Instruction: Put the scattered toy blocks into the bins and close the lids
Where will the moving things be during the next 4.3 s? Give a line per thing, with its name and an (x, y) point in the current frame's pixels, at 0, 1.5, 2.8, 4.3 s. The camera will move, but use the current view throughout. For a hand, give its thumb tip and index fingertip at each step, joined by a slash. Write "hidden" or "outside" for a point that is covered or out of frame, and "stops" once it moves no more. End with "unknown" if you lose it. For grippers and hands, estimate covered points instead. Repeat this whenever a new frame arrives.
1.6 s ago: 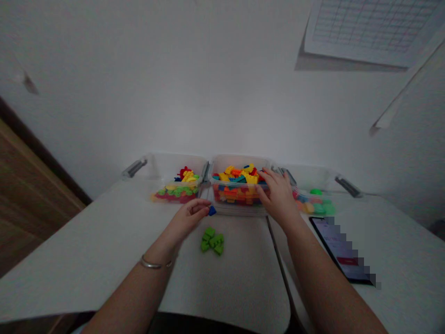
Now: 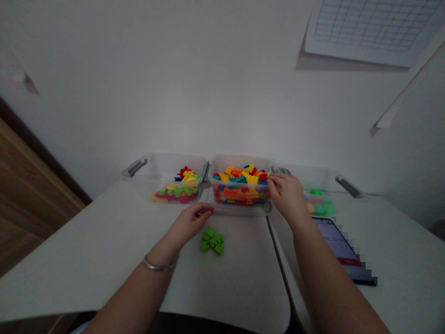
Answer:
green toy block: (218, 239) (224, 234) (258, 183) (259, 183)
green toy block: (210, 231) (211, 229) (214, 215) (272, 175)
left hand: (212, 213)/(214, 212) (215, 234)/(218, 226) (214, 216)/(215, 210) (213, 215)/(216, 210)
right hand: (269, 181)/(264, 180) (230, 231)/(225, 232) (264, 184)/(260, 182) (274, 178)/(270, 174)

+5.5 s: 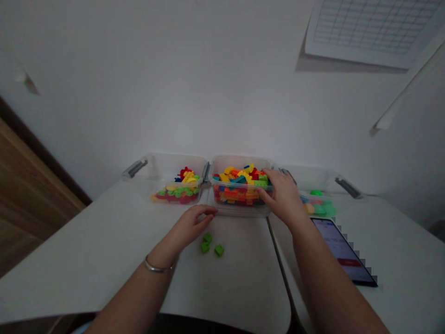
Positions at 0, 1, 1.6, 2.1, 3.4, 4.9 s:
green toy block: (219, 250) (219, 249) (226, 242) (260, 189) (263, 182) hidden
green toy block: (207, 238) (208, 238) (211, 236) (214, 231) (219, 220) (273, 174)
green toy block: (204, 247) (206, 247) (208, 240) (208, 233) (213, 221) (215, 218)
left hand: (213, 216)/(217, 213) (206, 250)/(212, 232) (208, 248)/(217, 237) (210, 238)/(221, 232) (218, 224)/(220, 206) (216, 218)/(218, 212)
right hand: (259, 188)/(260, 170) (221, 256)/(219, 248) (228, 241)/(223, 240) (263, 192)/(253, 185) (263, 184)/(260, 176) (277, 178)/(271, 171)

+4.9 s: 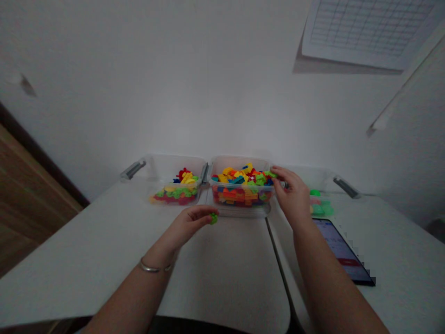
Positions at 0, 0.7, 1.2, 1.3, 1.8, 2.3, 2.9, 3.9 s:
green toy block: (213, 219) (214, 216) (217, 217) (217, 218) (219, 220) (262, 176) hidden hidden
left hand: (214, 218)/(217, 213) (216, 218)/(211, 210) (216, 219)/(215, 206) (216, 221)/(215, 206) (217, 220)/(218, 204) (214, 213)/(218, 201) (215, 219)/(228, 205) (239, 192)/(235, 174)
right hand: (275, 179)/(269, 171) (259, 185)/(257, 177) (241, 200)/(235, 192) (223, 218)/(219, 209) (217, 223)/(215, 222) (266, 180)/(260, 179) (251, 191)/(250, 178) (242, 188)/(243, 174)

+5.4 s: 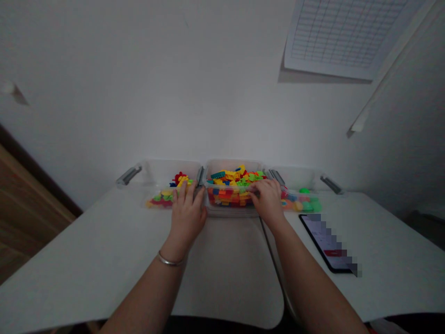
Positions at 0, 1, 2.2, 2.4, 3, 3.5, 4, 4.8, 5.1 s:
clear bin of building blocks: (236, 186) (235, 216) (219, 236) (209, 239) (163, 251) (167, 246) (167, 244) (172, 244) (178, 242)
white lid with gray handle: (234, 212) (234, 212) (234, 212) (234, 212) (234, 212) (234, 212) (236, 202) (238, 198) (247, 190)
left hand: (203, 206)/(205, 189) (200, 214)/(209, 201) (231, 256)/(232, 235) (229, 262)/(232, 238) (228, 260)/(230, 234) (228, 258)/(232, 234) (227, 257)/(232, 234) (231, 256)/(236, 234) (237, 258)/(242, 236)
right hand: (253, 192)/(250, 189) (265, 232)/(258, 232) (277, 249)/(273, 222) (270, 257)/(266, 226) (247, 236)/(238, 220) (261, 219)/(257, 217) (262, 220)/(257, 218) (263, 214)/(262, 215) (273, 208)/(273, 210)

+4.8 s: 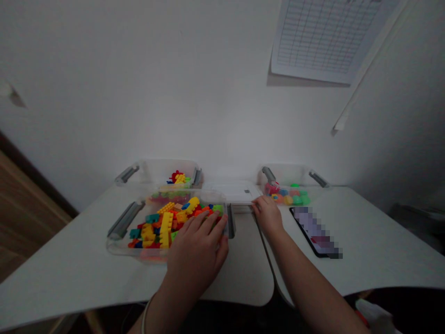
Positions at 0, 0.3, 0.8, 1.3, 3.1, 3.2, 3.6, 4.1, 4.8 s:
clear bin of building blocks: (172, 227) (178, 226) (197, 226) (209, 236) (206, 239) (207, 239) (223, 239) (225, 241) (225, 242)
white lid with gray handle: (230, 190) (235, 181) hidden (215, 200) (203, 224) (203, 224) (210, 231) (213, 231) (222, 222)
left hand: (223, 234)/(227, 217) (228, 235)/(233, 219) (249, 249)/(256, 232) (169, 222)/(180, 201) (164, 213)/(167, 199) (165, 215)/(168, 199) (175, 219)/(180, 204) (177, 218)/(173, 205) (177, 222)/(178, 198)
right hand: (253, 205)/(253, 206) (261, 197)/(261, 199) (258, 203)/(257, 203) (258, 223)/(257, 225) (249, 211)/(249, 206) (250, 211)/(250, 206) (263, 208)/(263, 203) (266, 213)/(263, 201) unknown

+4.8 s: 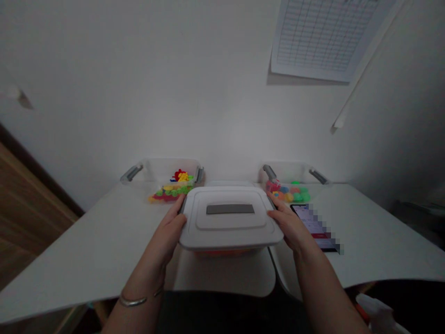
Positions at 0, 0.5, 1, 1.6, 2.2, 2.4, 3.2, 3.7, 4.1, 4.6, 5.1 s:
clear bin of building blocks: (230, 235) (231, 234) (231, 234) (214, 234) (177, 236) (175, 236) (175, 236) (181, 236) (211, 236) (216, 238) (232, 241)
white lid with gray handle: (230, 213) (231, 213) (231, 213) (215, 212) (181, 213) (179, 213) (180, 212) (184, 212) (212, 226) (218, 238) (231, 236)
white lid with white handle: (230, 184) (230, 184) (230, 184) (230, 184) (230, 184) (230, 184) (236, 193) (244, 173) (221, 193) (218, 204) (233, 204)
left hand: (185, 216)/(184, 194) (195, 214)/(194, 194) (197, 215)/(194, 193) (230, 230)/(231, 214) (228, 226)/(228, 210) (225, 226)/(226, 210) (203, 229)/(207, 213) (170, 228)/(165, 201) (192, 231)/(181, 200) (212, 237)/(197, 209) (221, 237)/(199, 207)

